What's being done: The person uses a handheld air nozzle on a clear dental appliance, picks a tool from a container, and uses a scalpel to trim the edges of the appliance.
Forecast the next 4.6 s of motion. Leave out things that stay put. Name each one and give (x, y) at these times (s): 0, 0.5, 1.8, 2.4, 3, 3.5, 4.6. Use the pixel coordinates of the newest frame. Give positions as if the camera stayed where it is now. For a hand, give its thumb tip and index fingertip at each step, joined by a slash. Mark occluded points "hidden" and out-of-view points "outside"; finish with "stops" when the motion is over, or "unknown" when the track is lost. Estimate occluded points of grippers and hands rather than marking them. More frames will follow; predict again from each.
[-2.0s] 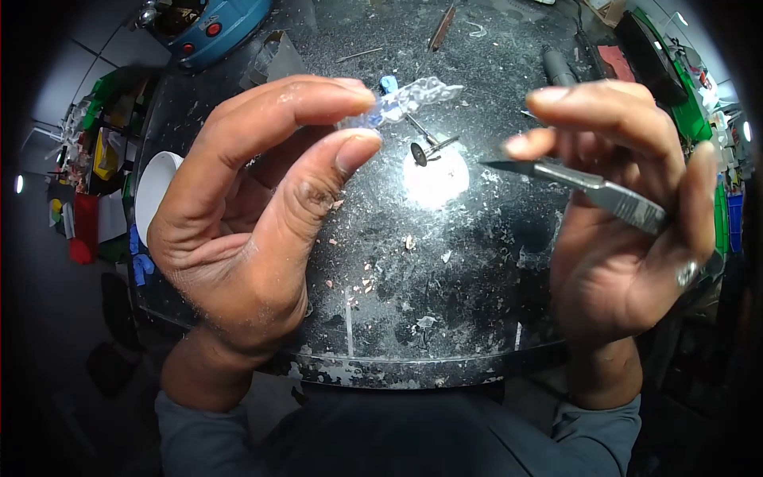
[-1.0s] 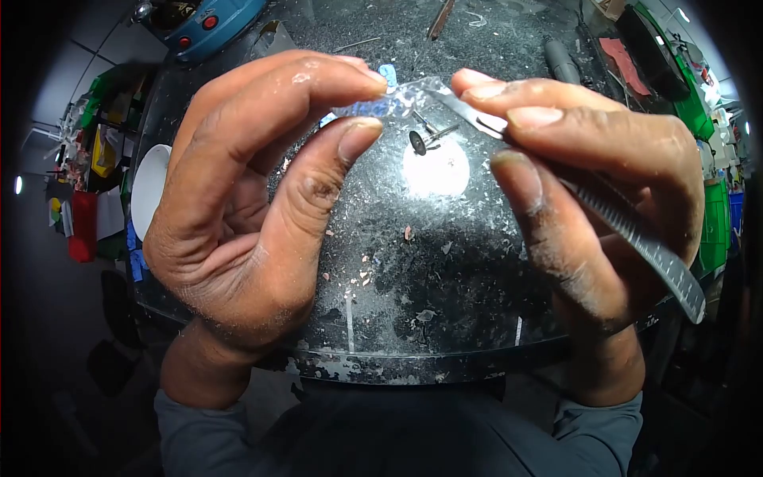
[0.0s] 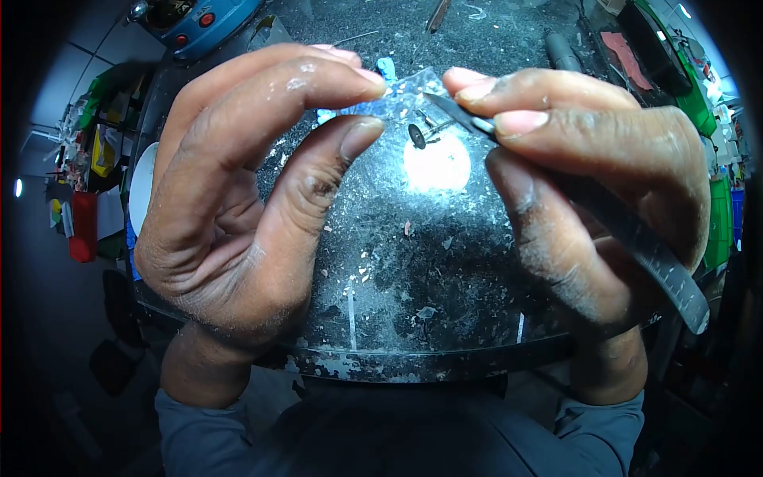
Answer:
clear dental aligner: (393, 98) (399, 97) (395, 100) (394, 98) (404, 103) (431, 131) (437, 119)
metal scalpel: (572, 185) (580, 190) (575, 180) (568, 195) (602, 178) (598, 173) (627, 175)
left hand: (335, 141)/(352, 84) (335, 144)/(346, 94) (330, 147)/(349, 94) (342, 150)/(352, 91) (345, 157)/(354, 107) (373, 177)/(387, 123) (363, 164)/(377, 96)
right hand: (497, 157)/(523, 120) (500, 170)/(525, 125) (501, 160)/(522, 109) (485, 169)/(522, 109) (564, 162)/(547, 85) (502, 105)/(492, 78) (518, 93)/(493, 36)

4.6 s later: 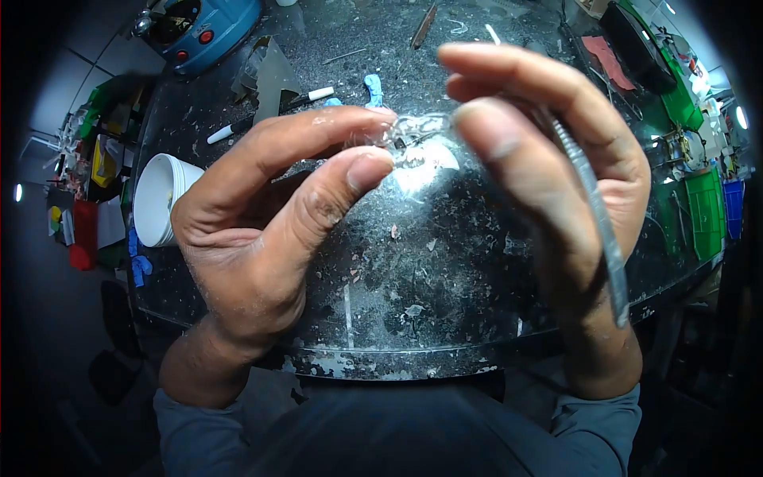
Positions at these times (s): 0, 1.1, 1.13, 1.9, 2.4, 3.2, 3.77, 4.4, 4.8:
clear dental aligner: (408, 131) (368, 109) (368, 109) (361, 115) (364, 119) (388, 121) (362, 112) (347, 94) (346, 91)
metal scalpel: (577, 165) (555, 177) (552, 183) (510, 211) (506, 215) (594, 120) (551, 161) (536, 143) (522, 146)
left hand: (349, 169)/(360, 114) (329, 167)/(329, 109) (327, 166)/(328, 108) (327, 180)/(328, 125) (331, 181)/(329, 132) (341, 178)/(347, 128) (293, 128)/(331, 66) (224, 117)/(309, 88) (248, 127)/(311, 92)
right hand: (471, 105)/(455, 57) (486, 163)/(526, 85) (476, 162)/(520, 84) (436, 198)/(463, 128) (436, 196)/(469, 146) (613, 101)/(509, 46) (471, 130)/(440, 106) (639, 121)/(545, 72) (574, 134)/(539, 70)

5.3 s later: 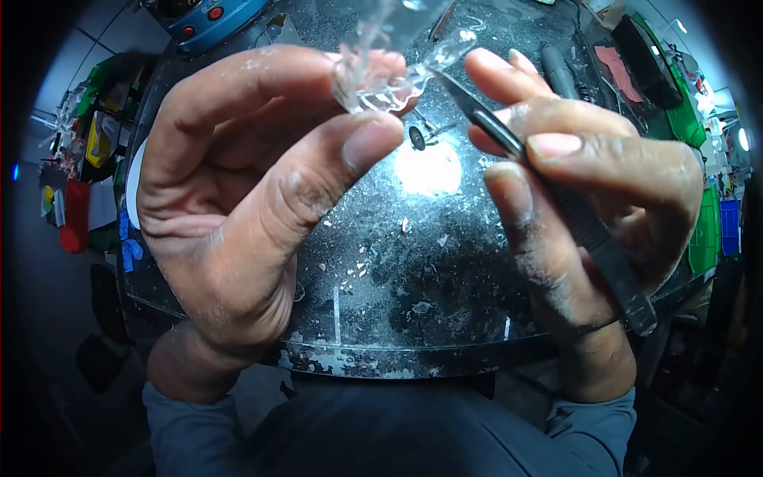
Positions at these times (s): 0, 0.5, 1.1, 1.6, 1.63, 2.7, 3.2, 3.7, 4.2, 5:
clear dental aligner: (384, 69) (414, 73) (404, 61) hidden hidden (374, 80) (375, 85) (373, 92) (376, 88) (401, 90)
metal scalpel: (554, 191) (559, 222) (551, 221) (558, 224) (557, 224) (554, 215) (552, 207) (549, 203) (552, 208) (490, 286)
left hand: (322, 148)/(320, 46) (344, 172)/(330, 58) (343, 163)/(318, 73) unknown
right hand: (494, 180)/(556, 132) (492, 197)/(562, 163) (481, 217)/(544, 174) (480, 209)/(541, 176) (479, 207)/(538, 175) (487, 193)/(556, 148) (479, 193)/(538, 145) (482, 194)/(526, 154) (483, 184)/(531, 144) (419, 247)/(460, 231)

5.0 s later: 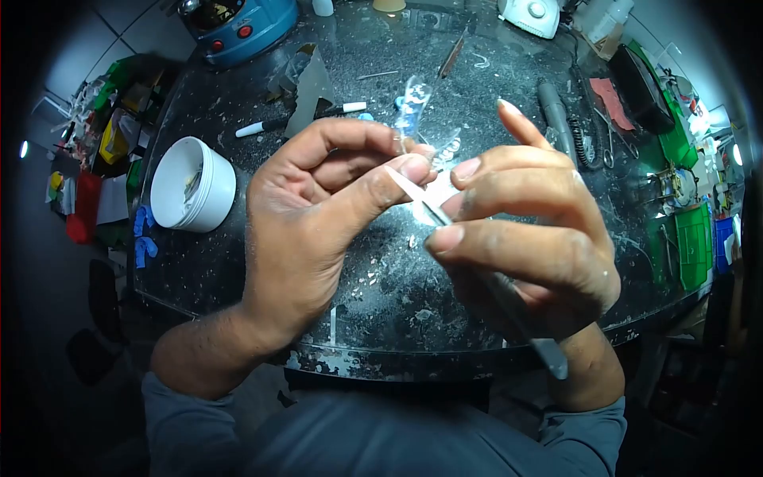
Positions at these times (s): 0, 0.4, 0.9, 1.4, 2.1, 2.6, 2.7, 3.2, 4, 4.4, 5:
clear dental aligner: (420, 129) (431, 127) (453, 177) (431, 209) (451, 179) (466, 186) (461, 187) (424, 122) (419, 116) (414, 117) (402, 120)
metal scalpel: (483, 274) (619, 235) (573, 193) (568, 197) (578, 188) (586, 184) (583, 184) (558, 214) (501, 276) (500, 277) (502, 285)
left hand: (393, 162)/(395, 135) (394, 157)/(404, 132) (397, 178)/(433, 156) (348, 114)/(396, 115) (399, 176)/(423, 102) (438, 235)/(440, 111) (440, 238)/(437, 122) (406, 212)/(369, 145) (386, 193)/(357, 133) (385, 198)/(351, 140) (386, 196)/(351, 134)
right hand: (430, 248)/(461, 232) (594, 172)/(544, 109) (507, 148)/(489, 114) (492, 164)/(479, 150) (522, 157)/(480, 128) (513, 165)/(503, 98) (518, 155)/(504, 90) (568, 262)/(574, 153) (445, 278)/(486, 245) (449, 290)/(483, 249) (435, 285)/(466, 253)

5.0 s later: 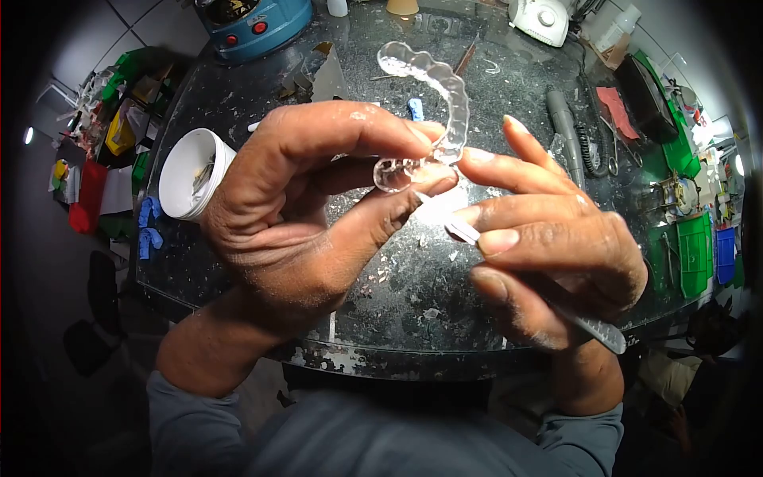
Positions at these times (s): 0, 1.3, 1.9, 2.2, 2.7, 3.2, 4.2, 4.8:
clear dental aligner: (435, 117) (443, 149) (440, 127) (445, 129) (441, 127) (440, 122) (470, 136) (468, 157)
metal scalpel: (525, 274) (567, 208) (617, 232) (582, 226) (550, 228) (550, 231) (573, 195) (571, 200)
left hand: (414, 189)/(387, 126) (419, 164)/(436, 118) (402, 160)/(399, 120) (405, 169)/(399, 129) (397, 170)/(400, 134) (397, 174)/(405, 147) (424, 158)/(415, 109) (421, 182)/(437, 138)
right hand: (461, 275)/(493, 243) (491, 189)/(499, 144) (614, 188)/(559, 91) (584, 215)/(559, 172) (500, 207)/(540, 179) (501, 212)/(533, 193) (495, 177)/(504, 128) (492, 189)/(504, 149)

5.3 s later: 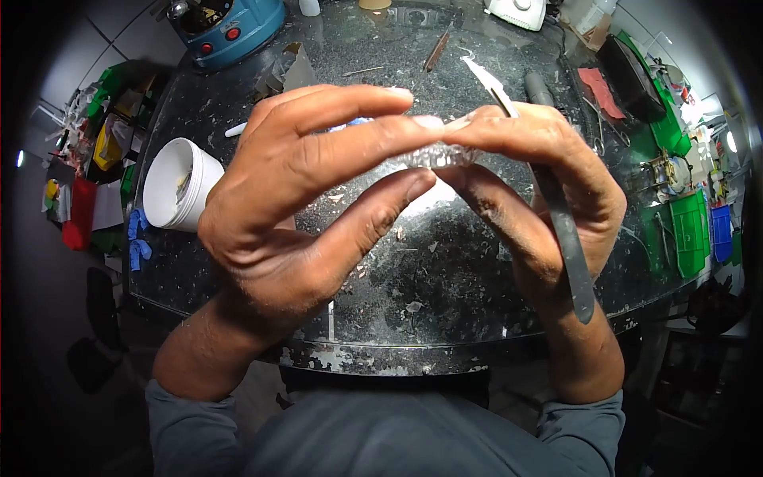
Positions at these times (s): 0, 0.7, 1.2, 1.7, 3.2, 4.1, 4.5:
clear dental aligner: (432, 155) (430, 135) (422, 118) (421, 129) (397, 163) (442, 142) (450, 144)
metal scalpel: (545, 179) (555, 183) (565, 179) (533, 211) (544, 202) (572, 202) (578, 192)
left hand: (393, 185)/(408, 130) (378, 159)/(382, 116) (359, 113)/(365, 71) (379, 167)/(401, 115) (390, 176)/(417, 146) (369, 154)/(409, 114) (375, 178)/(415, 124)
right hand: (459, 180)/(467, 131) (459, 174)/(476, 131) (465, 170)/(486, 130) (421, 202)/(446, 178) (462, 184)/(478, 144) (505, 177)/(496, 177) (516, 156)/(497, 167)

